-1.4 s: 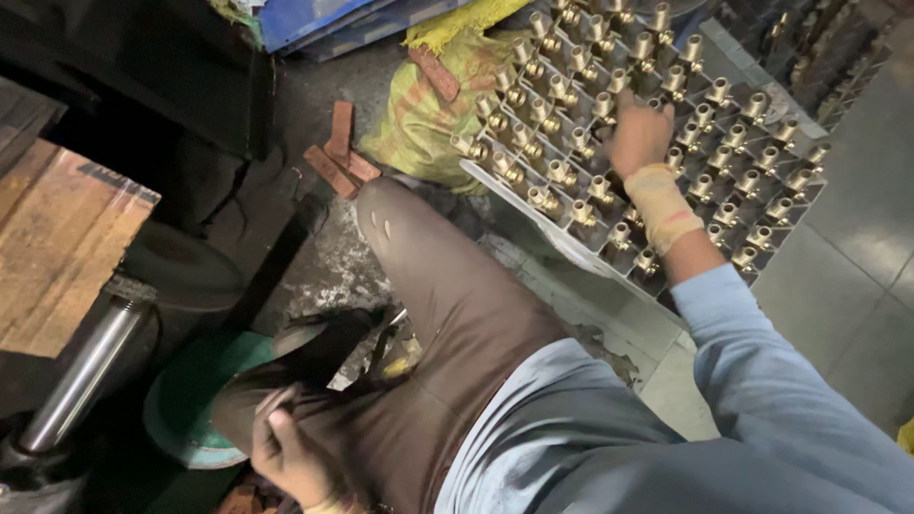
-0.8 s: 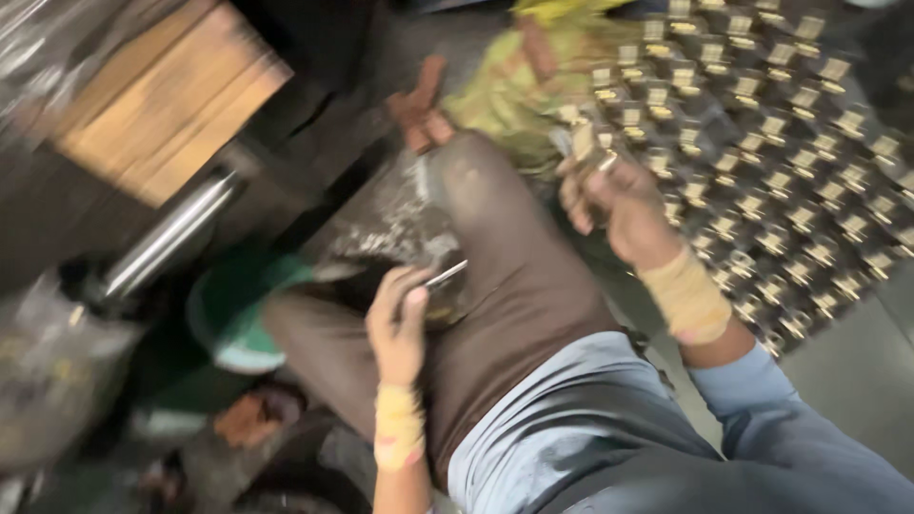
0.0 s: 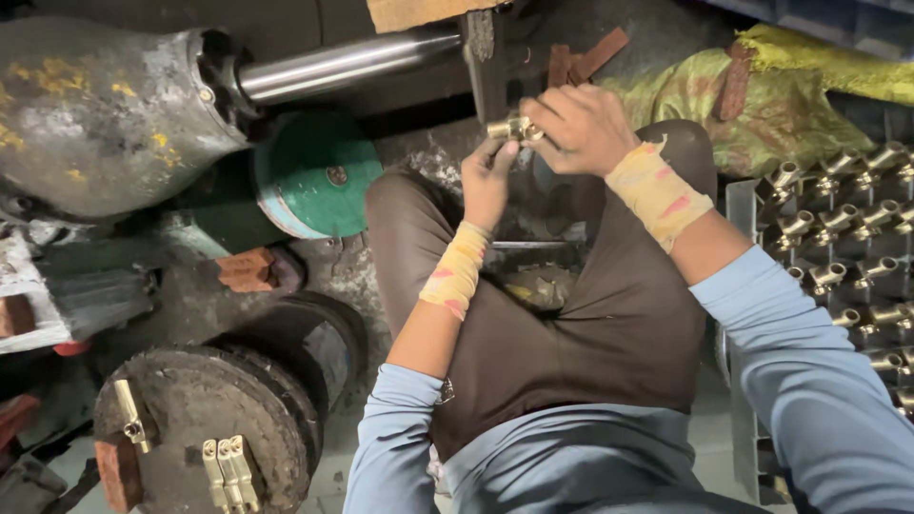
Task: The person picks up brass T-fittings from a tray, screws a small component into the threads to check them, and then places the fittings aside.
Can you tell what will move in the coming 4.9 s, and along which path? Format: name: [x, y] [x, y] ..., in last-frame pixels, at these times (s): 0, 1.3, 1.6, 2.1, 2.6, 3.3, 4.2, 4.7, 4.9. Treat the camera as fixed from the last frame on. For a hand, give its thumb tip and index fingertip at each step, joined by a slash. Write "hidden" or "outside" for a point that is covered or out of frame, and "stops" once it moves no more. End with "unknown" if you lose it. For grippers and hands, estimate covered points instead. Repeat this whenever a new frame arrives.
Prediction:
brass T-fitting: [517, 130] [548, 192] [564, 220] [519, 115] [510, 109] [535, 141] [524, 89] [518, 104] [517, 105]
left hand: [517, 143]/[520, 139] [531, 216]/[531, 169] [555, 242]/[567, 199] [529, 139]/[527, 130] [513, 130]/[521, 139] [528, 168]/[522, 168] [525, 103]/[527, 91] [510, 122]/[515, 122] [512, 120]/[517, 124]
right hand: [533, 135]/[526, 107] [560, 226]/[571, 178] [578, 246]/[555, 234] [533, 120]/[535, 84] [523, 122]/[521, 90] [547, 161]/[548, 118] [534, 97]/[536, 65] [522, 118]/[547, 119] [517, 105]/[526, 120]

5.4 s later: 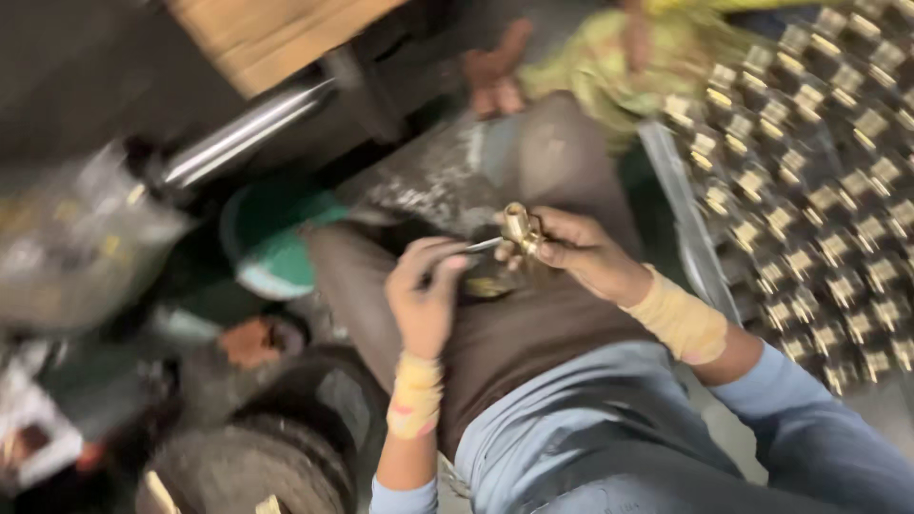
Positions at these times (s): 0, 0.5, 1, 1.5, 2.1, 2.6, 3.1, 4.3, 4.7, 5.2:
brass T-fitting: [521, 231] outside [868, 152] [848, 122] stops
brass T-fitting: hidden hidden [877, 134] outside [493, 244] [421, 204] [414, 177] [422, 238] [404, 179] [398, 160]
left hand: [459, 260]/[458, 250] [416, 238]/[426, 237] [393, 244]/[407, 241] [402, 243]/[416, 237] [471, 270]/[465, 246] [429, 217]/[426, 201] [420, 194]/[426, 192] [429, 253]/[412, 226] [420, 194]/[413, 177] [405, 176]/[412, 176]
right hand: [532, 244]/[502, 217] [884, 157]/outside [839, 161]/[867, 142] outside [508, 261]/[499, 260] [431, 202]/[420, 181] [415, 188]/[415, 157] [440, 263]/[417, 210] [419, 177]/[400, 151] [409, 170]/[403, 142]

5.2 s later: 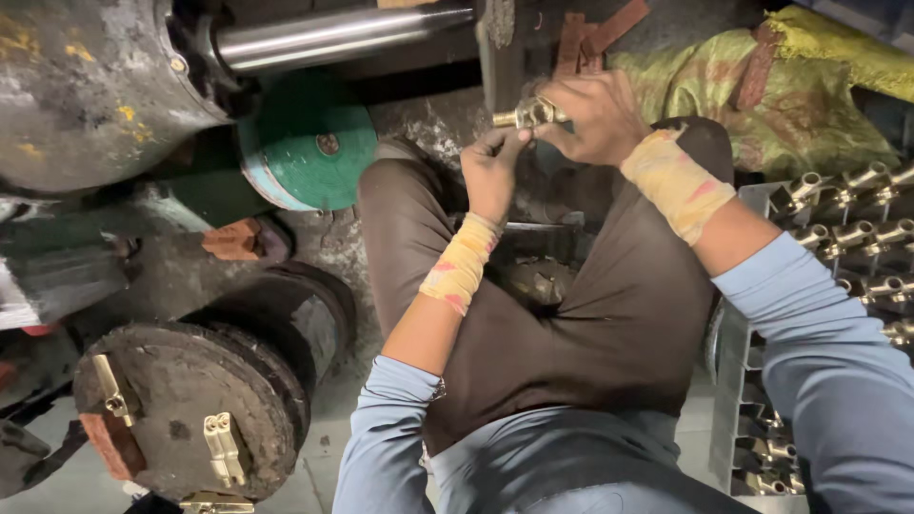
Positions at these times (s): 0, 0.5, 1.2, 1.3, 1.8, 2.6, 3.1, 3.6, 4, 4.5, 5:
brass T-fitting: [526, 116] [529, 128] [646, 236] [694, 261] outside outside stops
brass T-fitting: hidden hidden hidden hidden hidden outside [827, 147] [586, 173] [548, 90] [545, 94] [553, 111]
left hand: [524, 135]/[528, 138] [522, 141]/[526, 152] [609, 252]/[614, 224] [643, 255]/[650, 229] [630, 203]/[627, 174] [557, 177]/[554, 154] [591, 196]/[596, 170] [575, 195]/[571, 170] [544, 106]/[548, 96] [538, 110]/[542, 113] [546, 119]/[552, 131]
right hand: [537, 132]/[544, 99] [529, 127]/[538, 139] [652, 261]/[627, 209] [696, 252]/[647, 210] outside outside [820, 183]/[785, 161] [614, 180]/[615, 137] [565, 98]/[565, 61] [549, 107]/[565, 88] [552, 102]/[562, 128]

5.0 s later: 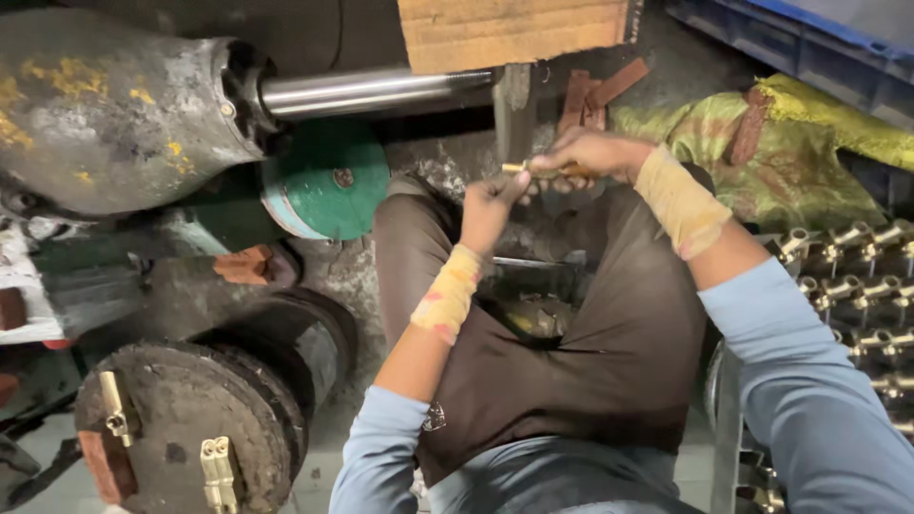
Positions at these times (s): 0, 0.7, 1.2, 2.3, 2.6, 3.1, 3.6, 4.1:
brass T-fitting: [534, 168] [569, 241] [539, 135] [525, 163] [634, 223] outside outside outside
left hand: [527, 176]/[533, 187] [563, 258]/[557, 226] [544, 145]/[545, 138] [531, 177]/[526, 186] [585, 221]/[584, 209] [554, 183]/[560, 181] [467, 179]/[471, 178] [463, 180]/[469, 176]
right hand: [532, 161]/[543, 184] [576, 278]/[588, 215] [560, 146]/[555, 112] [541, 170]/[536, 176] [633, 240]/[621, 203] outside outside outside

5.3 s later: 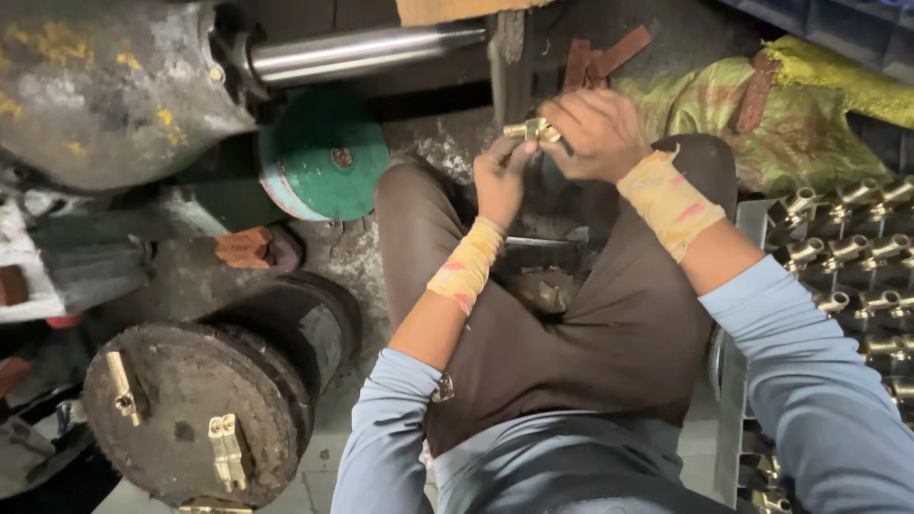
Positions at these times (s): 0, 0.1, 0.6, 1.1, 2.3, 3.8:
brass T-fitting: [533, 131] [530, 137] [543, 137] [557, 209] [544, 171] [599, 136]
left hand: [532, 146]/[533, 143] [530, 152]/[531, 150] [528, 158]/[533, 156] [533, 219]/[538, 194] [553, 190]/[541, 166] [508, 181]/[528, 165]
right hand: [542, 138]/[543, 110] [546, 144]/[546, 112] [539, 146]/[552, 139] [562, 230]/[571, 180] [561, 171]/[560, 141] [613, 136]/[593, 133]

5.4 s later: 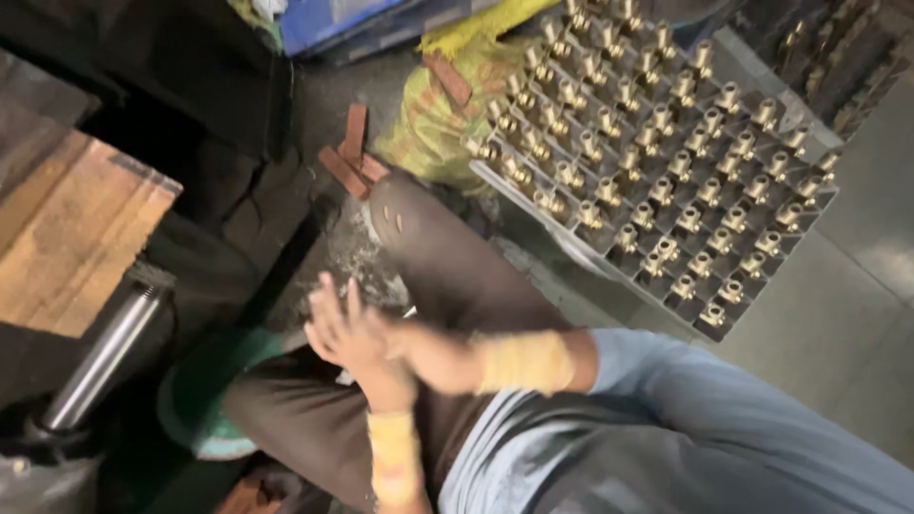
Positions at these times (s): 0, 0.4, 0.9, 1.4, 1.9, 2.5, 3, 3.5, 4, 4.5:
brass T-fitting: [590, 214] [590, 214] [586, 210] [583, 229] [310, 434] [363, 314] [378, 301] [307, 382] [247, 344] [251, 312]
left hand: [374, 341]/[311, 306] [344, 429]/[358, 355] [289, 433]/[320, 440] [286, 461]/[317, 461] [354, 424]/[328, 404] [283, 323]/[278, 299] [273, 308]/[266, 286] [329, 389]/[309, 365] [304, 317]/[303, 308] [292, 299]/[295, 291]
right hand: [380, 307]/[367, 313] [394, 352]/[351, 330] [579, 220]/[587, 193] [583, 224]/[562, 198] [356, 418]/[328, 382] [396, 313]/[387, 292] [403, 301]/[395, 285] [352, 371]/[338, 342] [279, 310]/[245, 309] [277, 304]/[258, 282]

